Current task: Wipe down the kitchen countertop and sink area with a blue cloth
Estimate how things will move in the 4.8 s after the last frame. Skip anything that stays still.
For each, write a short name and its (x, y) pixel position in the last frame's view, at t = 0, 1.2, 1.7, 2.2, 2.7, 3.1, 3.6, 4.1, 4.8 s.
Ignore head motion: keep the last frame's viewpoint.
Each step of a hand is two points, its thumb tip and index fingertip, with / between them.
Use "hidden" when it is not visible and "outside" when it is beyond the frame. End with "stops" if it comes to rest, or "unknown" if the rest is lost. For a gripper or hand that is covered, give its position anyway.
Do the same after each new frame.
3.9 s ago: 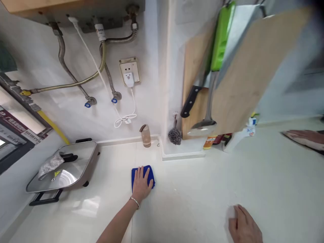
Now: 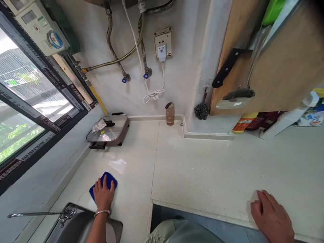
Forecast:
blue cloth: (103, 186) (160, 139) (158, 127) (158, 127) (195, 160) (194, 177) (147, 148) (201, 161) (221, 173)
left hand: (112, 181)/(106, 176) (166, 139)/(163, 133) (164, 126)/(161, 120) (164, 128)/(162, 122) (204, 168)/(207, 155) (199, 189)/(210, 178) (153, 150)/(151, 142) (210, 168)/(211, 156) (183, 155)/(182, 148)

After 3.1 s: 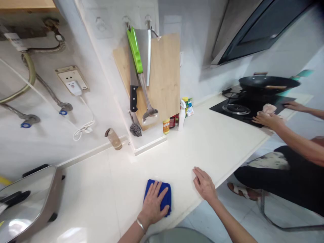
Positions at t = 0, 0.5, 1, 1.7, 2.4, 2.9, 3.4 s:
blue cloth: (157, 197) (101, 199) (157, 175) (173, 176) (174, 178) (182, 170) (184, 170)
left hand: (166, 207)/(168, 188) (110, 195)/(104, 187) (165, 177)/(162, 165) (142, 179)/(139, 171) stops
right hand: (197, 178)/(193, 170) (196, 179)/(193, 170) (197, 177)/(193, 168) (181, 171)/(178, 162) (168, 174)/(170, 170) (187, 178)/(183, 173) (178, 170)/(174, 161)

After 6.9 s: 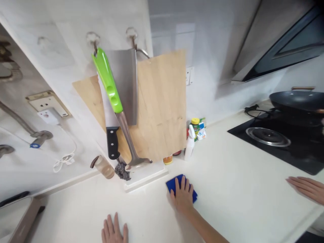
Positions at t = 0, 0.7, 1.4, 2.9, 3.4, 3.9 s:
blue cloth: (181, 190) (169, 212) (169, 213) (112, 201) (115, 190) (124, 227)
left hand: (123, 226)/(116, 215) (123, 228)/(115, 218) (173, 235)/(179, 221) (120, 197)/(119, 187) (121, 186)/(121, 178) (135, 224)/(132, 209)
right hand: (173, 190)/(177, 179) (174, 214)/(173, 201) (213, 239)/(205, 227) unknown

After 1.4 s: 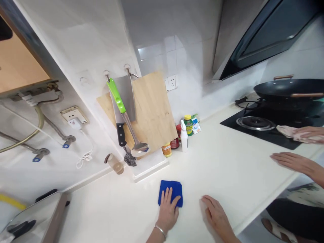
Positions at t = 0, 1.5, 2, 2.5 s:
blue cloth: (171, 193) (124, 190) (125, 182) (135, 208)
left hand: (175, 209)/(179, 198) (130, 186)/(129, 179) (130, 178)/(130, 172) (144, 205)/(141, 194)

